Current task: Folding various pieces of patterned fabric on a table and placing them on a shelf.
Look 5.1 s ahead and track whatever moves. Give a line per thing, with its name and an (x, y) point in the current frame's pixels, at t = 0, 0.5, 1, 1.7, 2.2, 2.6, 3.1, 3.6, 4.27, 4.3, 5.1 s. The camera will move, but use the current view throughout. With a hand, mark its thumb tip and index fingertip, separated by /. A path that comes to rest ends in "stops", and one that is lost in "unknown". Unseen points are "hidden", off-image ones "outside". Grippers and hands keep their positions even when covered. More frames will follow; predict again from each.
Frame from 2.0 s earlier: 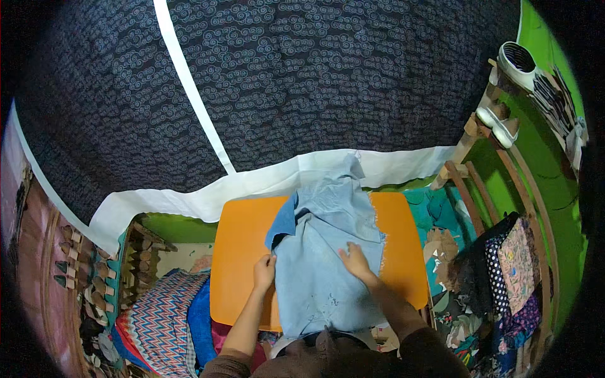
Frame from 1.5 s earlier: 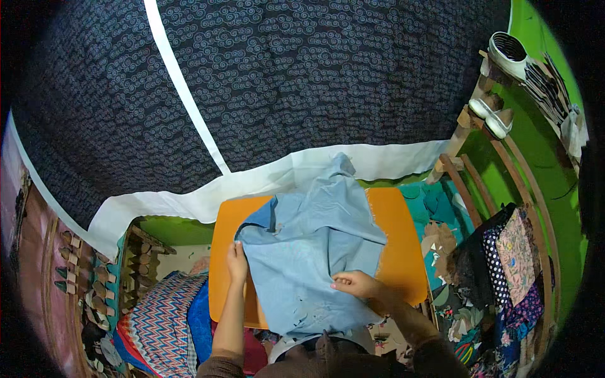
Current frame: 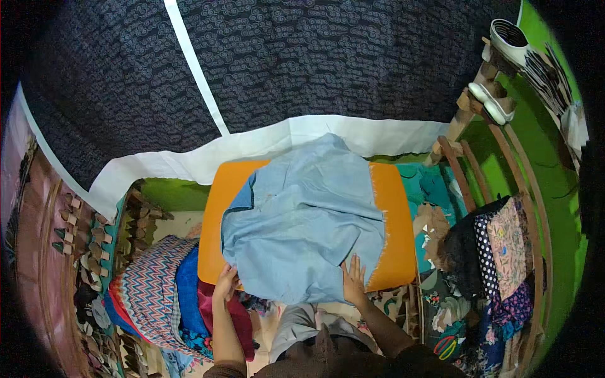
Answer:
light blue denim fabric: (307, 227) (309, 231) (304, 241) (310, 226) (307, 224) (301, 222) (306, 223) (308, 229) (305, 235) (306, 237) (303, 245)
left hand: (236, 265)/(238, 264) (229, 272)/(224, 267) (213, 281)/(202, 276) (284, 215)/(281, 203) (291, 198)/(281, 184) (288, 192)/(279, 177) (315, 275)/(312, 257) (312, 302)/(309, 283) (302, 295)/(306, 274) (303, 296)/(306, 274) (361, 316)/(363, 300)
right hand: (344, 273)/(345, 256) (356, 263)/(356, 249) (378, 263)/(375, 249) (334, 205)/(334, 197) (315, 189)/(313, 177) (313, 206)/(314, 193) (336, 263)/(341, 244) (360, 291)/(363, 275) (376, 301)/(379, 293) (378, 299)/(381, 292) (374, 281)/(393, 273)

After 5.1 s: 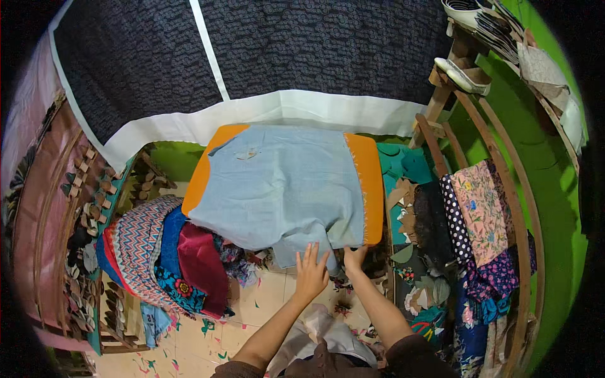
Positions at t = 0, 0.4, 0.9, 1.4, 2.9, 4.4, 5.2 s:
light blue denim fabric: (281, 191) (284, 197) (286, 200) (285, 207) (294, 184) (286, 167) (288, 161)
left hand: (326, 269)/(328, 251) (334, 272)/(320, 249) (351, 270)/(327, 252) (314, 268)/(316, 260) (228, 246)/(226, 242) (268, 210)/(269, 194) (233, 195)/(237, 186)
right hand: (347, 244)/(369, 241) (349, 228)/(348, 228) (343, 223)/(337, 219) (348, 259)/(338, 231) (403, 150)/(397, 145) (331, 217)/(322, 201) (369, 200)/(365, 188)

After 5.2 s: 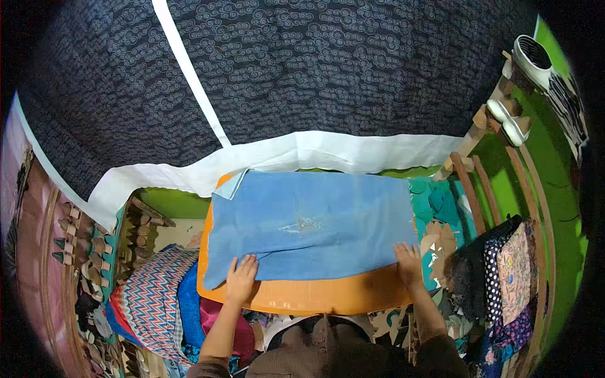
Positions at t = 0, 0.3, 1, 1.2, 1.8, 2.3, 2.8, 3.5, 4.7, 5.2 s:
light blue denim fabric: (311, 227) (309, 219) (316, 252) (322, 269) (322, 264) (313, 233) (304, 221) (307, 230) (299, 242) (305, 261)
left hand: (252, 274)/(255, 262) (234, 253)/(236, 243) (219, 294)/(221, 289) (227, 322)/(229, 319) (219, 310)/(221, 304) (213, 230)/(213, 222) (294, 236)/(287, 221) (284, 264)/(268, 247) (218, 297)/(210, 266) (238, 260)/(249, 243)
right hand: (402, 257)/(397, 245) (410, 242)/(405, 228) (425, 267)/(418, 260) (423, 290)/(416, 283) (431, 274)/(428, 268) (409, 190)/(408, 184) (310, 229)/(312, 214) (357, 232)/(358, 218) (253, 287)/(253, 277) (297, 327)/(286, 313)

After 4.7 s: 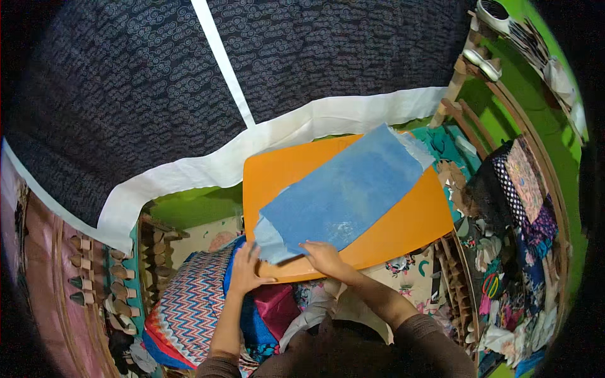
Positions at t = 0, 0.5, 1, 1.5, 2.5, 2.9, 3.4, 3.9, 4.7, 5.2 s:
light blue denim fabric: (342, 196) (352, 211) (360, 208) (358, 211) (371, 174) (375, 172) (373, 170) (372, 186) (361, 217) (360, 215)
left hand: (275, 277)/(260, 245) (284, 233)/(294, 210) (307, 216)/(325, 215) (314, 223)/(325, 217) (337, 170)/(329, 173) (343, 174)/(335, 167) (337, 214)/(342, 192) (332, 218)/(333, 210) (345, 186)/(342, 174) (374, 241)/(377, 218)
right hand: (307, 255)/(304, 245) (361, 280)/(348, 268) (364, 270)/(353, 251) (368, 255)/(362, 245) (405, 177)/(402, 177) (402, 175)/(407, 165) (382, 223)/(379, 201) (393, 234)/(389, 226) (389, 187)/(392, 179) (371, 202)/(372, 188)

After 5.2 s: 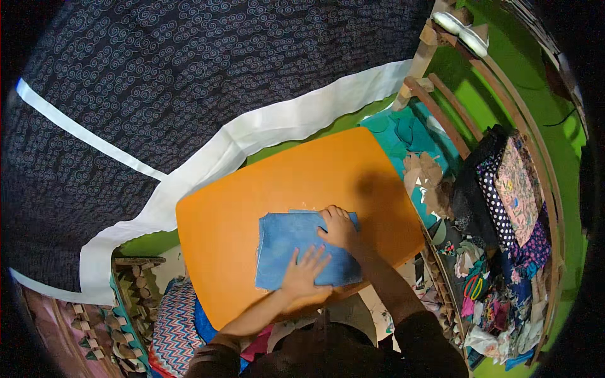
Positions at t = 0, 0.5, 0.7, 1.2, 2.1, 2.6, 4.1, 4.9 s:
light blue denim fabric: (305, 249) (294, 248) (294, 249) (336, 252) (485, 205) (490, 201) (509, 182) (520, 188)
left hand: (325, 277)/(325, 251) (260, 268)/(265, 250) (266, 263)/(260, 254) (307, 262)/(306, 245) (477, 164)/(469, 164) (482, 157)/(474, 159) (499, 139)/(498, 138) (490, 204)/(507, 204)
right hand: (318, 230)/(318, 212) (323, 250)/(324, 244) (322, 254)/(320, 251) (355, 268)/(354, 252) (513, 206)/(507, 192) (517, 204)/(513, 191) (534, 198)/(532, 190) (501, 225)/(514, 213)

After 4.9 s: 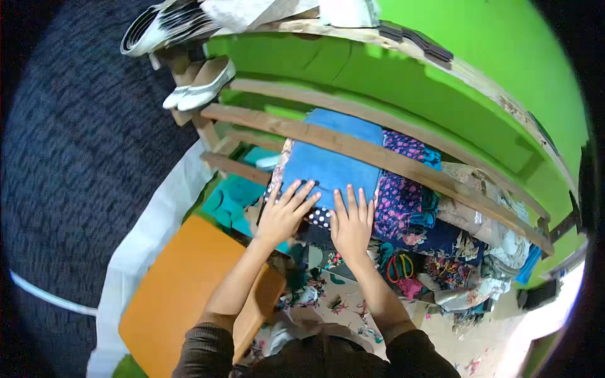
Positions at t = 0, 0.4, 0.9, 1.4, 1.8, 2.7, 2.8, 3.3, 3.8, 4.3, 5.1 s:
multicolored zigzag fabric: outside outside outside outside outside outside outside outside outside (289, 358) (287, 370)
left hand: (299, 212)/(317, 197) (273, 272)/(261, 251) outside outside outside outside outside outside outside outside outside
right hand: (329, 217)/(333, 197) (296, 257)/(297, 231) outside outside outside outside outside outside outside (285, 355)/(274, 356) (287, 373)/outside

